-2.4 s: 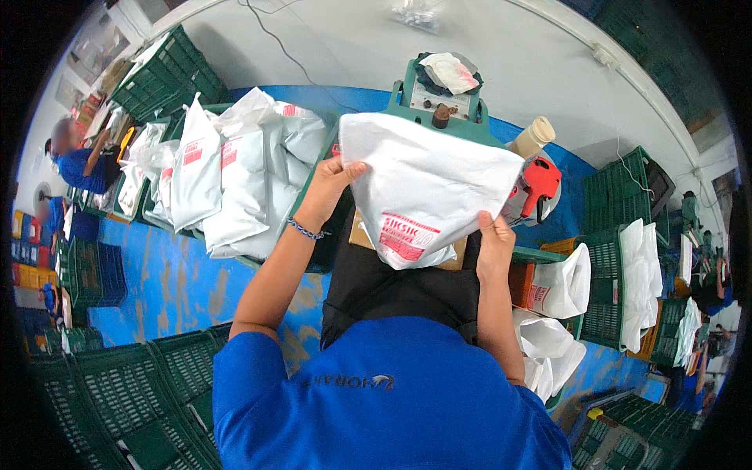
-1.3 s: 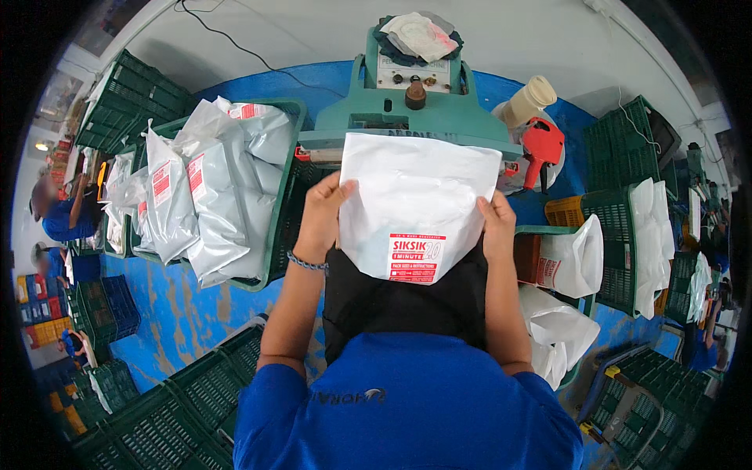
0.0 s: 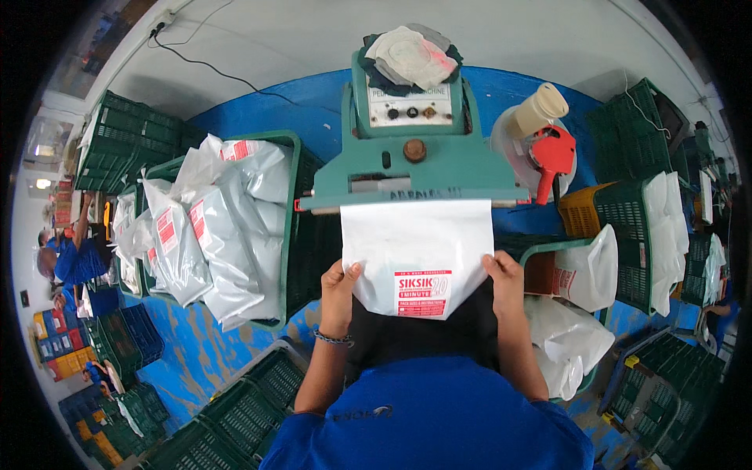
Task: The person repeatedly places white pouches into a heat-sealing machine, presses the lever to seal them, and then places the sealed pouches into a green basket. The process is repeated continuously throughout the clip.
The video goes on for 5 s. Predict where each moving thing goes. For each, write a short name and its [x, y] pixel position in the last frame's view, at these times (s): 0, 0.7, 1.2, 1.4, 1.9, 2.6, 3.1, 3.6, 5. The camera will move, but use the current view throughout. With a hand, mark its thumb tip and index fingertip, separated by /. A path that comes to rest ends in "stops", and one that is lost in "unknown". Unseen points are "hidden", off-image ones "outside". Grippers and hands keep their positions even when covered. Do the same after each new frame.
red label gun: [552, 154] [551, 153] [526, 297] [463, 317] [579, 205] [547, 155] stops
left hand: [356, 267]/[361, 260] [338, 231]/[344, 225] [344, 221]/[349, 215] [344, 219]/[349, 213] [362, 251]/[358, 235] [402, 287]/[379, 257] [404, 287]/[382, 257] [403, 284]/[379, 255] [316, 225]/[324, 207]
right hand: [484, 257]/[481, 261] [530, 185]/[556, 186] [501, 324]/[505, 310] [478, 338]/[482, 318] [556, 241]/[563, 233] [519, 240]/[540, 222] [431, 294]/[450, 259] [431, 292]/[452, 253] [487, 229]/[485, 234]

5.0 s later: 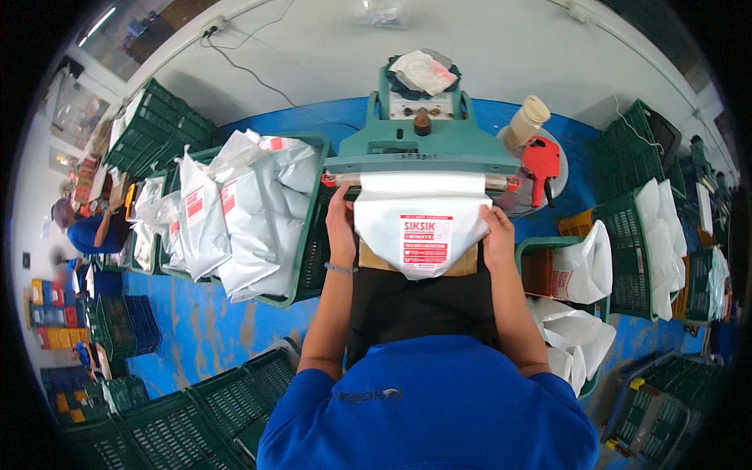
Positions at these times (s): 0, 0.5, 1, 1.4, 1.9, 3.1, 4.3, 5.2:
white pouch with red print: [422, 223] [422, 225] [422, 228] [425, 227] [424, 227] [430, 221] [215, 208] [215, 208]
white pouch with red print: [584, 267] [584, 267] [584, 267] [584, 267] [584, 267] [584, 267] [621, 277] [400, 218]
left hand: [340, 200]/[348, 189] [335, 197]/[351, 191] [344, 198]/[380, 192] unknown
right hand: [485, 208]/[483, 213] [491, 197]/[476, 198] [508, 179]/[472, 183] [497, 174]/[464, 178] [503, 177]/[466, 174] [498, 221]/[495, 192] [647, 253]/[646, 262] [531, 170]/[541, 168]

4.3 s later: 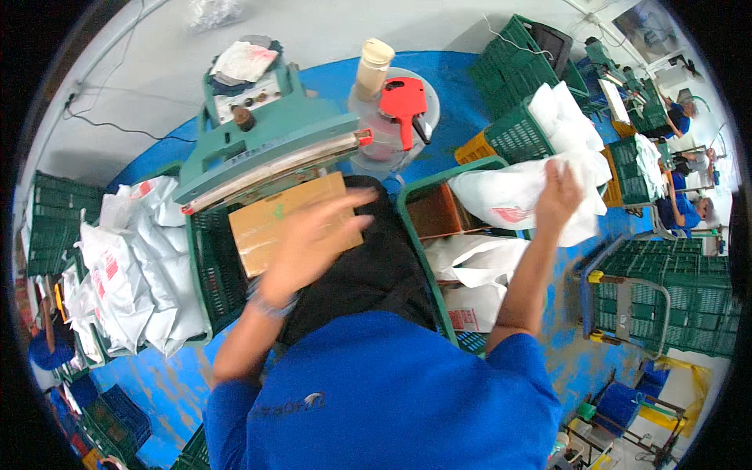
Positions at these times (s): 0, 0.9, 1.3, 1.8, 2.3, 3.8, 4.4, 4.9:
white pouch with red print: [523, 196] [202, 245] [232, 233] [266, 190] [290, 187] [294, 220] stops
left hand: [354, 227]/[354, 201] [142, 220]/[132, 234] [175, 215]/[146, 238] [212, 219]/[221, 213] [238, 208]/[241, 211] [242, 227]/[248, 232] [228, 203]/[235, 205] [221, 195]/[227, 195]
right hand: [548, 161]/[551, 171] [335, 125]/[345, 118] [351, 143]/[347, 115] [357, 155]/[353, 146] [354, 177]/[351, 181] [353, 189]/[352, 200] [345, 164]/[344, 171] [342, 147]/[341, 152]

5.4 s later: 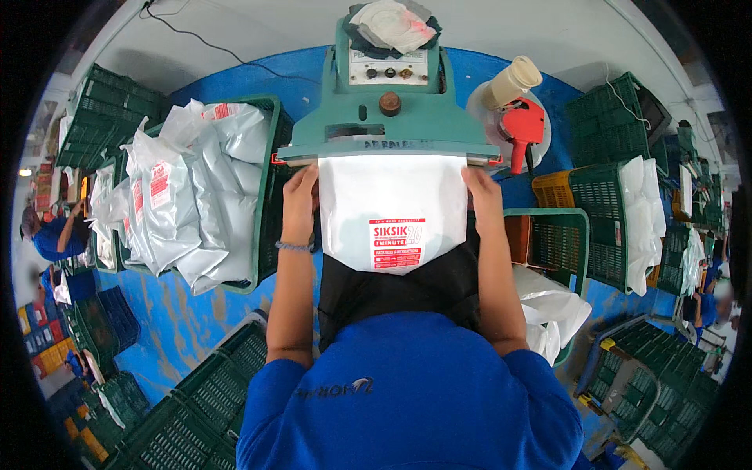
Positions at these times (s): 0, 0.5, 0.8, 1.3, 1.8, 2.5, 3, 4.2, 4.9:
white pouch with red print: [392, 211] [394, 180] [394, 185] [395, 187] [395, 191] [397, 205] [394, 208] [383, 199] [385, 196]
red label gun: [522, 127] [522, 127] [523, 125] [563, 161] [462, 266] [528, 121] stops
left hand: [320, 175]/[327, 173] [322, 157]/[323, 152] [323, 159]/[324, 155] [324, 156]/[327, 156] [328, 155]/[330, 157] [385, 234]/[356, 209] [377, 229]/[356, 209] [370, 222]/[355, 201] [374, 217]/[357, 197]
right hand: [464, 176]/[462, 182] [474, 154]/[478, 160] [522, 154]/[545, 152] [531, 202]/[532, 189] [477, 302]/[485, 283] [518, 150]/[542, 145] [496, 215]/[521, 194] [404, 239]/[432, 205] [404, 235]/[432, 200]

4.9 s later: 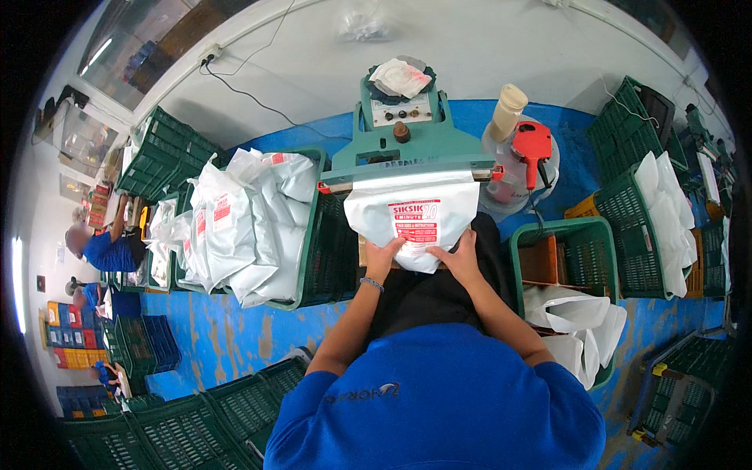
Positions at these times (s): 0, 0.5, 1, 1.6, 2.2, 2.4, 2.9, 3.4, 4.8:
white pouch with red print: [412, 220] [413, 220] [417, 226] [424, 225] [420, 226] [421, 226] [419, 224] [424, 230] [225, 199]
left hand: [404, 239]/[390, 224] [394, 242]/[377, 226] [398, 246]/[382, 231] [350, 189]/[351, 179] [335, 203]/[372, 194] [343, 200]/[378, 193] unknown
right hand: [430, 252]/[453, 221] [495, 200]/[493, 180] [493, 183]/[485, 178] [471, 200]/[467, 197] [498, 169]/[466, 178] [498, 163]/[464, 172] [498, 169]/[462, 163] [493, 167]/[453, 166] [523, 277]/[535, 257]

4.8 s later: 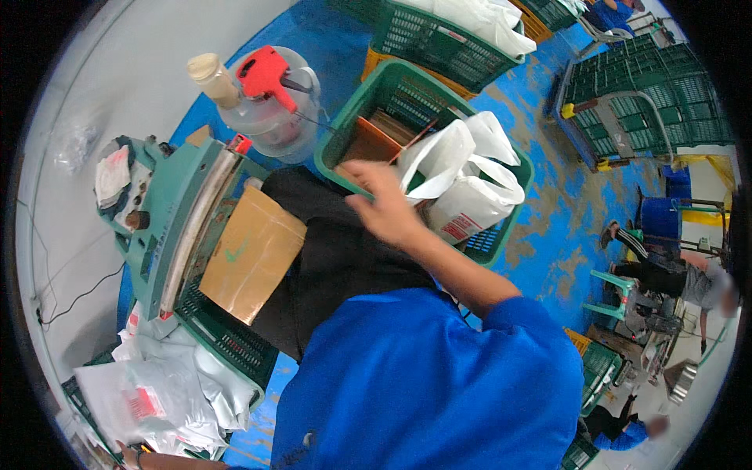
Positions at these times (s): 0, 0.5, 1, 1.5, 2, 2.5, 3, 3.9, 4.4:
white pouch with red print: [435, 162] [425, 169] [417, 189] [154, 371] [138, 387] [158, 312] [151, 276] [225, 259] [233, 258]
left hand: [94, 372]/[76, 374] [399, 170]/[399, 168] [287, 267]/[278, 250] [149, 379]/[141, 388] [130, 395]/[119, 405] [167, 323]/[146, 310] [158, 336]/[164, 337] [190, 287]/[195, 280] [180, 279]/[185, 278]
right hand: [353, 201]/[343, 174] [461, 171]/[458, 169] [564, 162]/[582, 136] [169, 226]/[170, 222] [150, 190]/[140, 193] [173, 174]/[147, 111] [208, 161]/[207, 158] [248, 176]/[249, 177] [234, 165]/[236, 165]

